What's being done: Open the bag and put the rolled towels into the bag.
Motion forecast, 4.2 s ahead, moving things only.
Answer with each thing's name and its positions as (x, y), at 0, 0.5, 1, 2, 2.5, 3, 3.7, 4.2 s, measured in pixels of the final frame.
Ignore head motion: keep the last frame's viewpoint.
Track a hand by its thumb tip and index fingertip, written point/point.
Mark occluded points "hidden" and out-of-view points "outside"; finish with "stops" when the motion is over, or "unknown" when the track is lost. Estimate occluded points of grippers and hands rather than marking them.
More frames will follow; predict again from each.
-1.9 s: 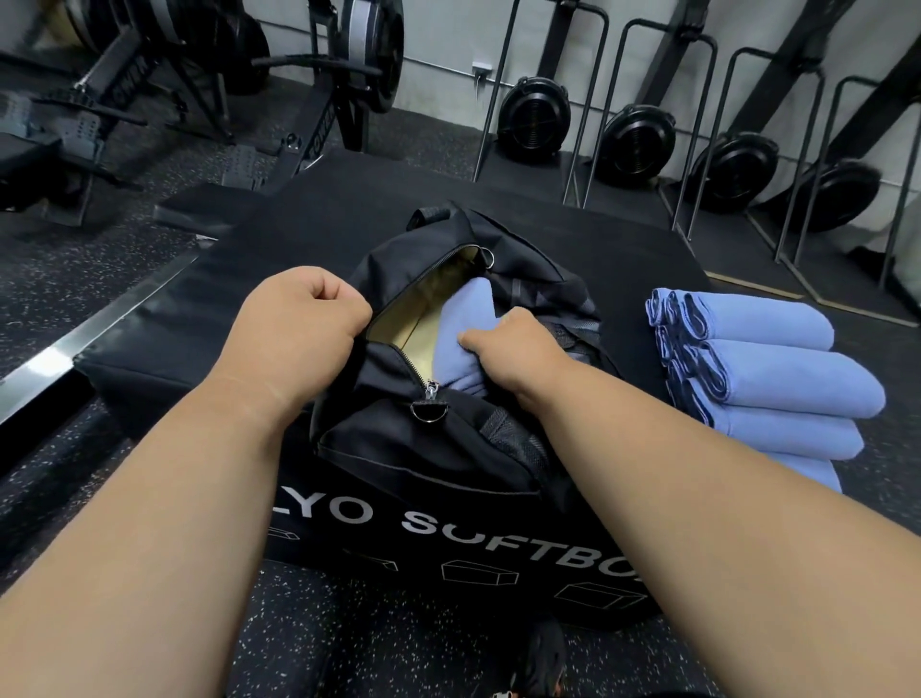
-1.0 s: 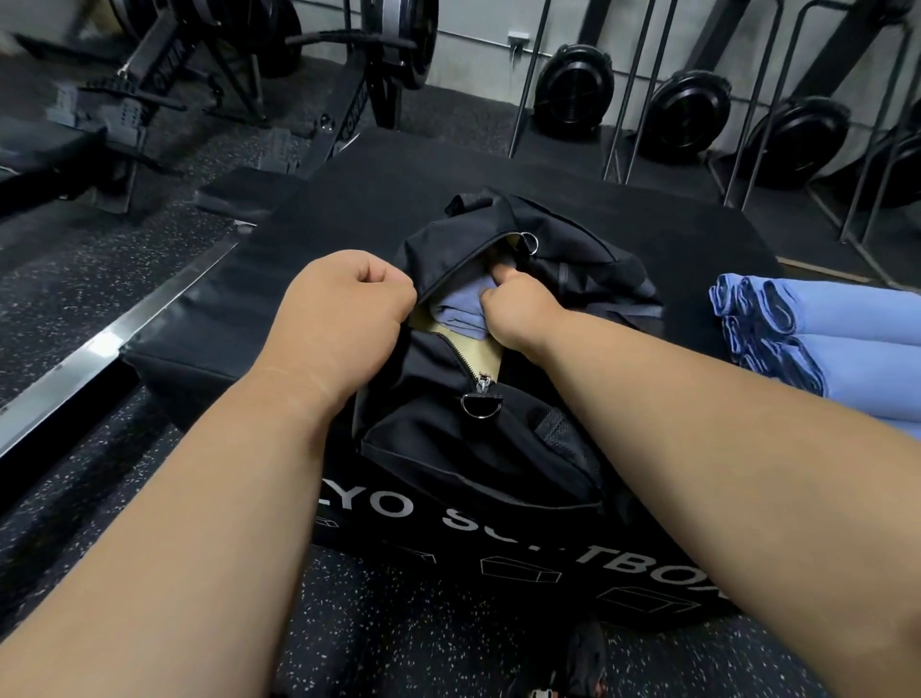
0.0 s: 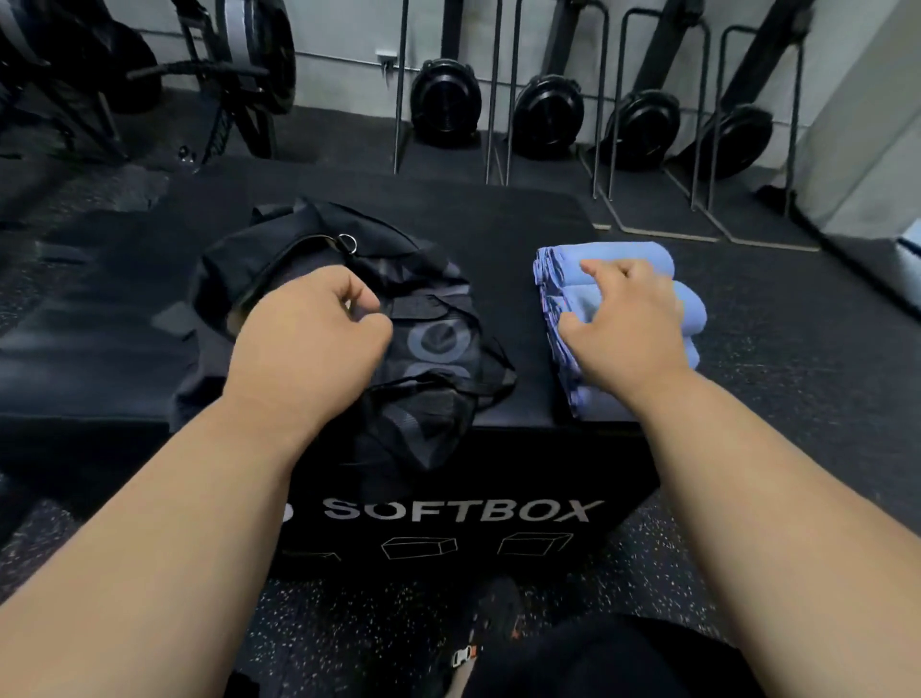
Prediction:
black duffel bag: (353, 324) (353, 324) (353, 324) (353, 324) (331, 350) (337, 335) (335, 338) (353, 338)
rolled blue towel: (633, 308) (637, 310) (610, 257) (336, 416) (373, 326) (280, 339) (268, 356) (293, 355)
left hand: (371, 315)/(371, 314) (435, 348)/(437, 348) (482, 361)/(487, 330) (331, 409)/(336, 358) (197, 374)/(221, 311) (188, 382)/(189, 379) (186, 394)/(196, 383) (278, 376)/(296, 370)
right hand: (569, 315)/(585, 276) (611, 344)/(601, 309) (624, 282)/(619, 251) (353, 382)/(347, 376) (393, 304)/(409, 247) (280, 344)/(283, 313) (314, 370)/(281, 353) (442, 344)/(420, 328)

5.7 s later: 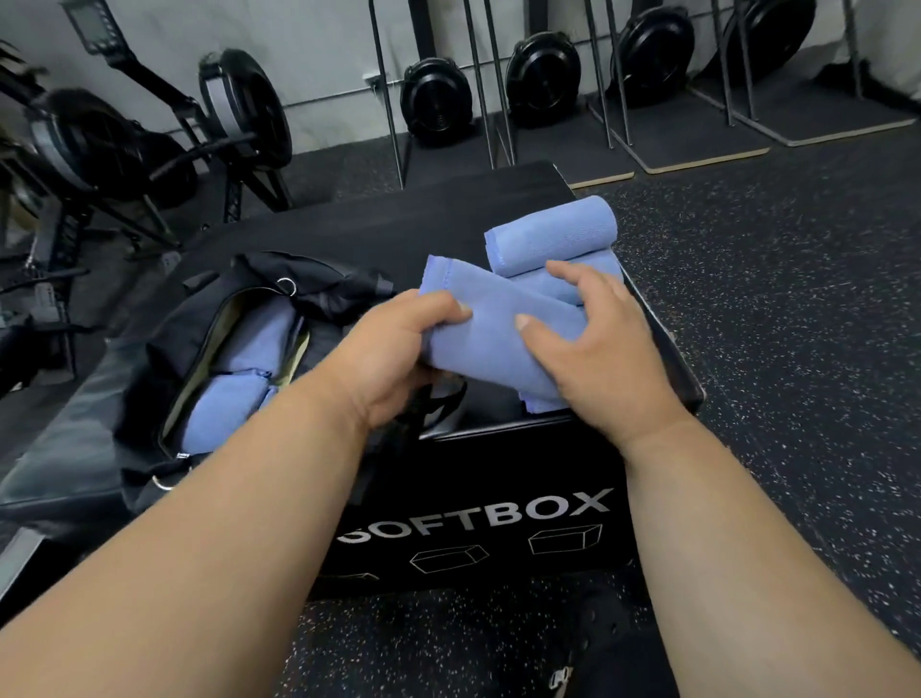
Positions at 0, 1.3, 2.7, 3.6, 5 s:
black duffel bag: (266, 377) (266, 377) (276, 391) (293, 397) (347, 372)
rolled blue towel: (504, 328) (177, 399) (192, 411) (337, 355) (390, 328)
left hand: (468, 313)/(473, 307) (174, 387)/(176, 384) (178, 410)/(182, 411) (340, 342)/(340, 351) (406, 323)/(404, 331)
right hand: (525, 319)/(548, 272) (281, 373)/(279, 359) (330, 376)/(348, 380) (379, 354)/(357, 281) (415, 333)/(402, 251)

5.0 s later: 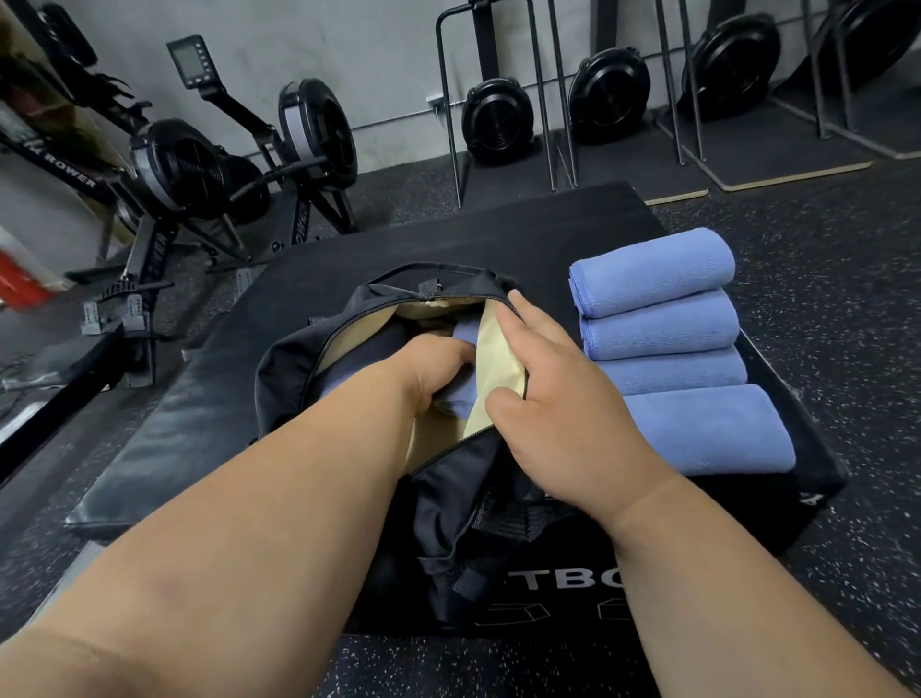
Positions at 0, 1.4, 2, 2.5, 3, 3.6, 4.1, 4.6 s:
black duffel bag: (424, 425) (401, 438) (401, 438) (401, 438) (401, 438) (420, 444) stops
rolled blue towel: (463, 367) (449, 381) stops
rolled blue towel: (705, 430) (664, 434) (665, 427) (542, 422) (346, 422) (406, 376) (408, 367) (411, 360)
left hand: (481, 362)/(478, 370) (658, 456)/(642, 469) (674, 410)/(682, 406) (534, 407)/(511, 374) (355, 427)/(354, 429) (400, 378)/(396, 388) unknown
right hand: (506, 389)/(492, 294) (689, 434)/(701, 410) (679, 437)/(661, 434) (562, 421)/(533, 388) (469, 391)/(437, 353) (487, 415)/(466, 409) (490, 417)/(462, 414) (492, 413)/(464, 400)

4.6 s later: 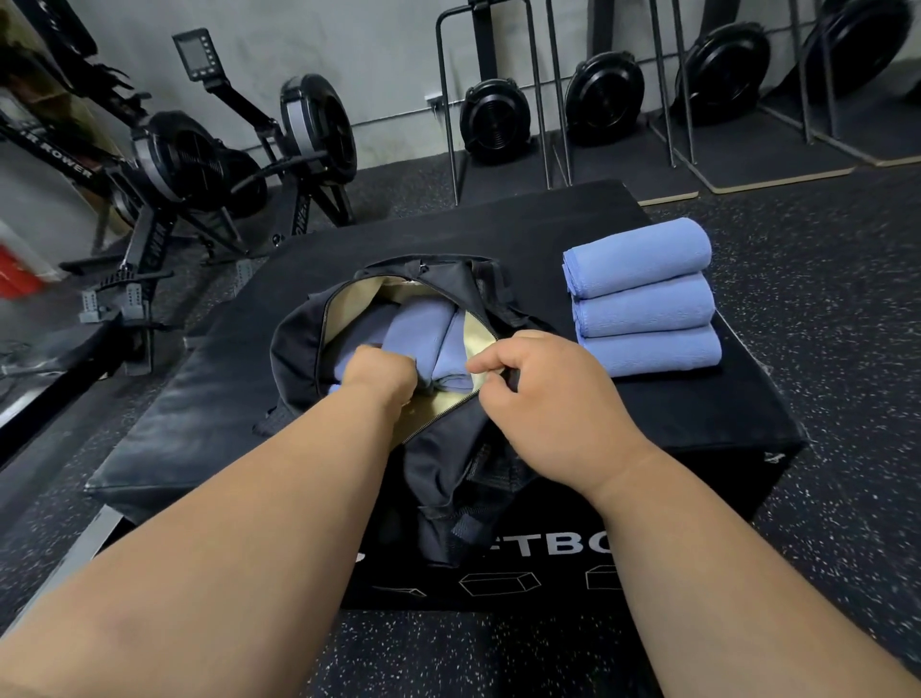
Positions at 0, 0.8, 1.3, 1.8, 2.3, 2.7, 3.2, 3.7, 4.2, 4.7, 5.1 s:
black duffel bag: (424, 410) (412, 321) (412, 321) (412, 321) (412, 321) (412, 321) (412, 321) (411, 425) (423, 420) stops
rolled blue towel: (636, 256) (636, 256) (645, 251) (633, 259) (640, 240) (520, 313) (399, 359) (324, 357) (427, 385) (434, 390) (425, 425)
left hand: (403, 360)/(387, 359) (408, 286)/(397, 291) (624, 272)/(610, 292) (616, 246)/(590, 267) (612, 227)/(610, 225) (501, 267)/(526, 238) (347, 285)/(352, 282) (321, 341)/(328, 323) (434, 370)/(435, 359) (433, 378)/(454, 394) (433, 446)/(447, 450)
right hand: (492, 372)/(468, 362) (563, 344)/(545, 324) (740, 316)/(719, 311) (769, 313)/(753, 307) (731, 316)/(712, 311) (553, 329)/(584, 261) (403, 370)/(432, 278) (443, 385)/(460, 418) (487, 397)/(445, 414) (492, 398)/(441, 410) (477, 405)/(434, 424)

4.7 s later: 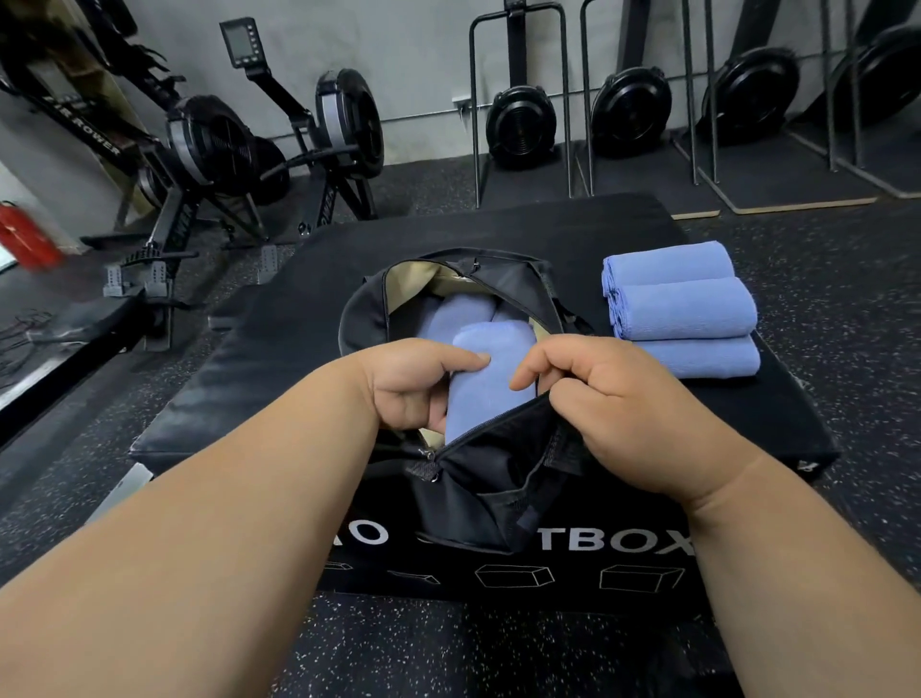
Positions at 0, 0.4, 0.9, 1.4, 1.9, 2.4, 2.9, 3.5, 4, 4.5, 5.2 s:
black duffel bag: (472, 406) (469, 405) (470, 405) (466, 404) (490, 313) (490, 313) (490, 313) (490, 313) (490, 313) (490, 313) (464, 407)
rolled blue towel: (489, 377) (479, 410) (490, 405) (487, 404) (482, 412) stops
rolled blue towel: (684, 309) (684, 309) (684, 309) (684, 309) (684, 309) (684, 309) (692, 306) (718, 272) (560, 289) (416, 317) (459, 372)
left hand: (485, 366)/(501, 384) (479, 432)/(493, 437) (487, 418)/(510, 400) (464, 421)/(462, 411) (461, 336)/(459, 319) (690, 334)/(681, 318) (684, 293)/(644, 309) (701, 257)/(677, 250) (567, 241)/(545, 231) (411, 309)/(437, 306) (394, 417)/(415, 429)
right hand: (560, 385)/(515, 392) (544, 391)/(505, 405) (542, 386)/(506, 400) (551, 390)/(502, 394) (604, 355)/(556, 341) (800, 330)/(755, 320) (846, 326)/(800, 325) (776, 322)/(779, 286) (595, 305)/(586, 272) (456, 329)/(466, 284) (483, 370)/(461, 333)

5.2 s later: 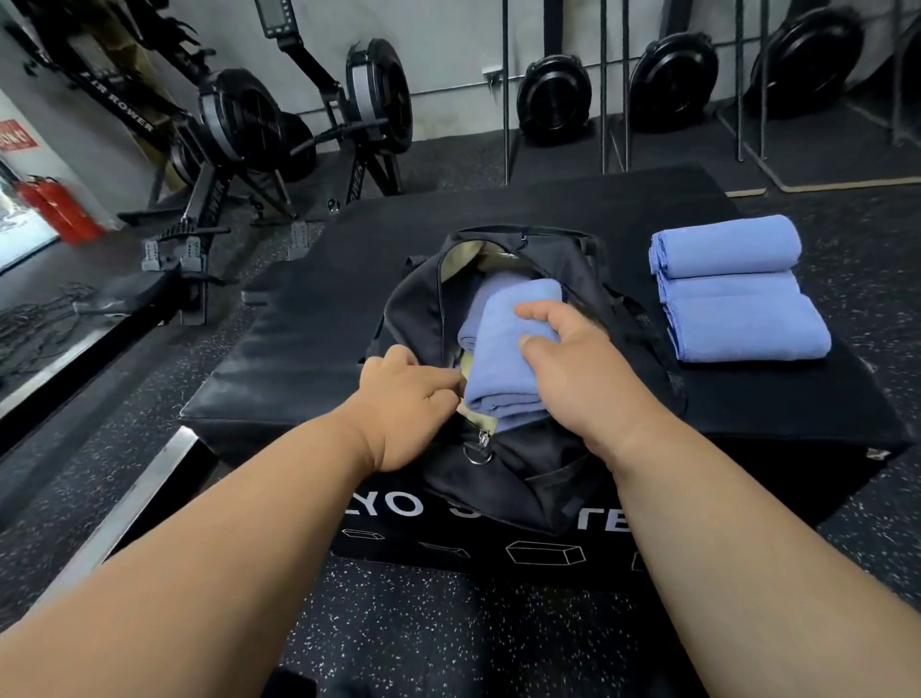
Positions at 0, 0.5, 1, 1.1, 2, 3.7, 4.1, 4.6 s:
black duffel bag: (511, 381) (510, 375) (502, 375) (503, 374) (520, 376) (532, 313) stops
rolled blue towel: (511, 345) (479, 364) (471, 387) (473, 388) (481, 389) (567, 368) stops
rolled blue towel: (748, 330) (748, 330) (748, 330) (748, 330) (748, 330) (740, 327) (748, 329) (733, 284)
left hand: (445, 389)/(462, 402) (417, 387)/(413, 401) (403, 394)/(404, 412) (408, 389)/(411, 409) (448, 400)/(459, 422) (724, 315)/(687, 331) (740, 313)/(708, 323) (755, 289)/(708, 227)
right hand: (537, 343)/(514, 305) (490, 364)/(483, 327) (506, 400)/(471, 369) (509, 401)/(474, 370) (508, 396)/(493, 368) outside/(910, 305) (904, 314)/(867, 314) (775, 307)/(769, 234)

